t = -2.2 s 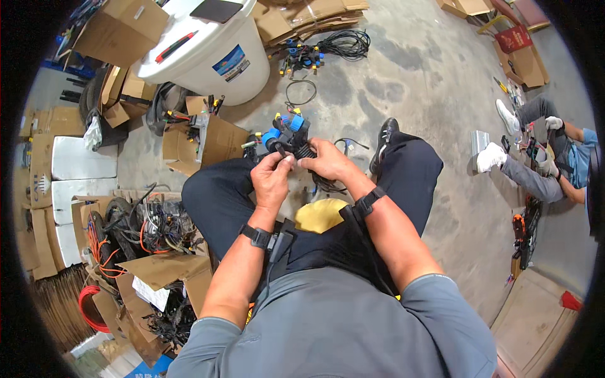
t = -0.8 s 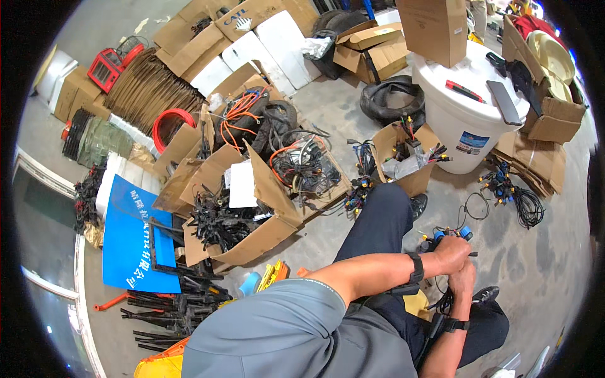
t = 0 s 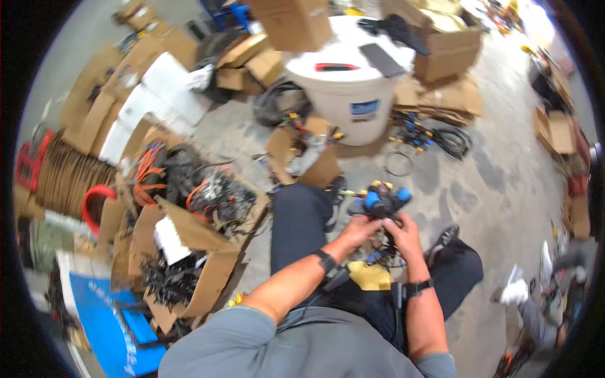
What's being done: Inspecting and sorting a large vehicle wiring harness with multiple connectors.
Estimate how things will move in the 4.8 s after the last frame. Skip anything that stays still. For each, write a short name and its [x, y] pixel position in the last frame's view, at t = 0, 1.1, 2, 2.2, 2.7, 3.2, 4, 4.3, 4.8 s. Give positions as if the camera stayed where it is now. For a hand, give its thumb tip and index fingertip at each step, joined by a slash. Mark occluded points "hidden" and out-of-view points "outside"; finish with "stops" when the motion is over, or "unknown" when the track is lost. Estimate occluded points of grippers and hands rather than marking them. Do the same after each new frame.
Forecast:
black wiring harness with blue and yellow connectors: [383, 210] [399, 183] [411, 156] [413, 152] [427, 163] [418, 168] [415, 160] [408, 149] [411, 149]
left hand: [382, 221]/[384, 223] [406, 200]/[407, 192] [417, 171]/[412, 164] [414, 173]/[411, 166] [412, 179]/[412, 177] [409, 177]/[410, 181] [403, 163]/[408, 171] [400, 155]/[404, 162] [417, 162]/[416, 158]
right hand: [386, 222]/[390, 221] [399, 209]/[401, 204] [426, 160]/[425, 163] [418, 161]/[418, 151] [418, 150]/[409, 151] [404, 145]/[397, 146] [407, 156]/[406, 150] [412, 165]/[413, 152] [429, 157]/[427, 153]

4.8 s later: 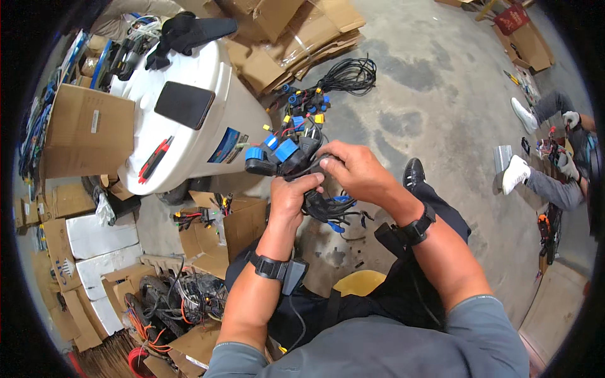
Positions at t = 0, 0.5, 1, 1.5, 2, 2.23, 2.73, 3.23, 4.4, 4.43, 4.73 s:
black wiring harness with blue and yellow connectors: [301, 168] [304, 177] [311, 181] [307, 181] [301, 182] [308, 183] [311, 177] [305, 178] [311, 169] [311, 168] [295, 175]
left hand: [319, 176]/[316, 168] [300, 168]/[306, 168] [310, 174]/[313, 178] [292, 162]/[313, 167] [292, 163]/[302, 156] [301, 166]/[317, 163] [311, 163]/[317, 163] [294, 157]/[301, 151] [333, 174]/[327, 168] [331, 172]/[325, 167] [294, 156]/[303, 160]
right hand: [328, 164]/[323, 156] [328, 161]/[322, 155] [330, 154]/[329, 134] [326, 156]/[329, 145] [331, 179]/[318, 158] [333, 175]/[317, 152] [331, 171]/[335, 162] [316, 182]/[327, 184] [324, 156]/[325, 154] [323, 155]/[324, 151] [325, 156]/[325, 147]

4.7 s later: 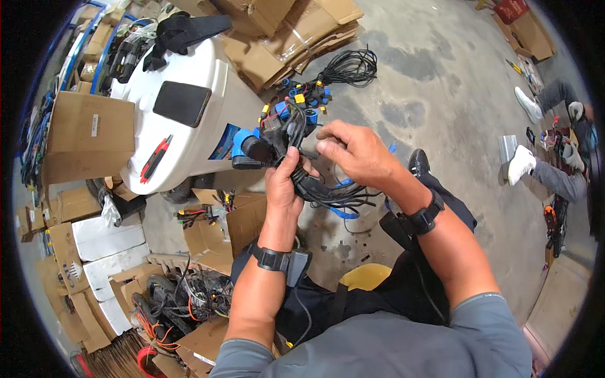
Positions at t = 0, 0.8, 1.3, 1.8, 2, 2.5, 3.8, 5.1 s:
black wiring harness with blue and yellow connectors: [297, 168] [327, 139] [362, 112] [395, 109] [382, 135] stops
single thin black cable: hidden [314, 189] [314, 189] [314, 189] [314, 189] [314, 189] [350, 167] [324, 176]
left hand: [293, 149]/[303, 152] [327, 175]/[315, 139] [363, 218]/[355, 177] [320, 178]/[307, 153] [308, 174]/[296, 155] [302, 170]/[294, 162] [353, 199]/[355, 179] [305, 170]/[312, 162]
right hand: [324, 147]/[324, 138] [334, 169]/[329, 124] [357, 128]/[358, 105] [402, 115]/[406, 92] [421, 110]/[429, 87] [399, 118]/[400, 96] [354, 136]/[347, 137] [344, 192]/[331, 180]

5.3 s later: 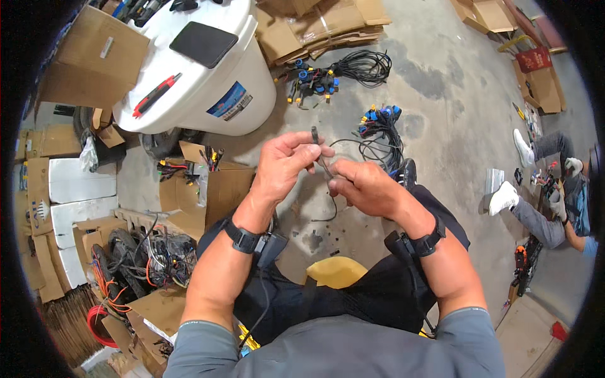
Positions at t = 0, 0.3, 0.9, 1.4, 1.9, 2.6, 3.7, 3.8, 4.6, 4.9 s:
single thin black cable: [327, 172] [326, 174] [297, 141] [326, 172] [323, 144] [328, 91] [316, 140] [314, 135] [307, 124] [323, 119]
left hand: [312, 148]/[317, 142] [309, 158]/[311, 147] [181, 114]/[189, 105] [266, 124]/[257, 116] [305, 155]/[306, 159] [213, 117]/[218, 126] [286, 130]/[285, 129] [277, 126]/[276, 125] [210, 113]/[204, 123] [229, 117]/[220, 122]
right hand: [334, 184]/[334, 180] [330, 180]/[335, 174] [352, 147]/[357, 145] [350, 147]/[352, 143] [344, 151]/[347, 146] [404, 138]/[408, 138] [351, 151]/[352, 146] [357, 147]/[358, 142] [408, 145]/[408, 142] [445, 123]/[441, 121]

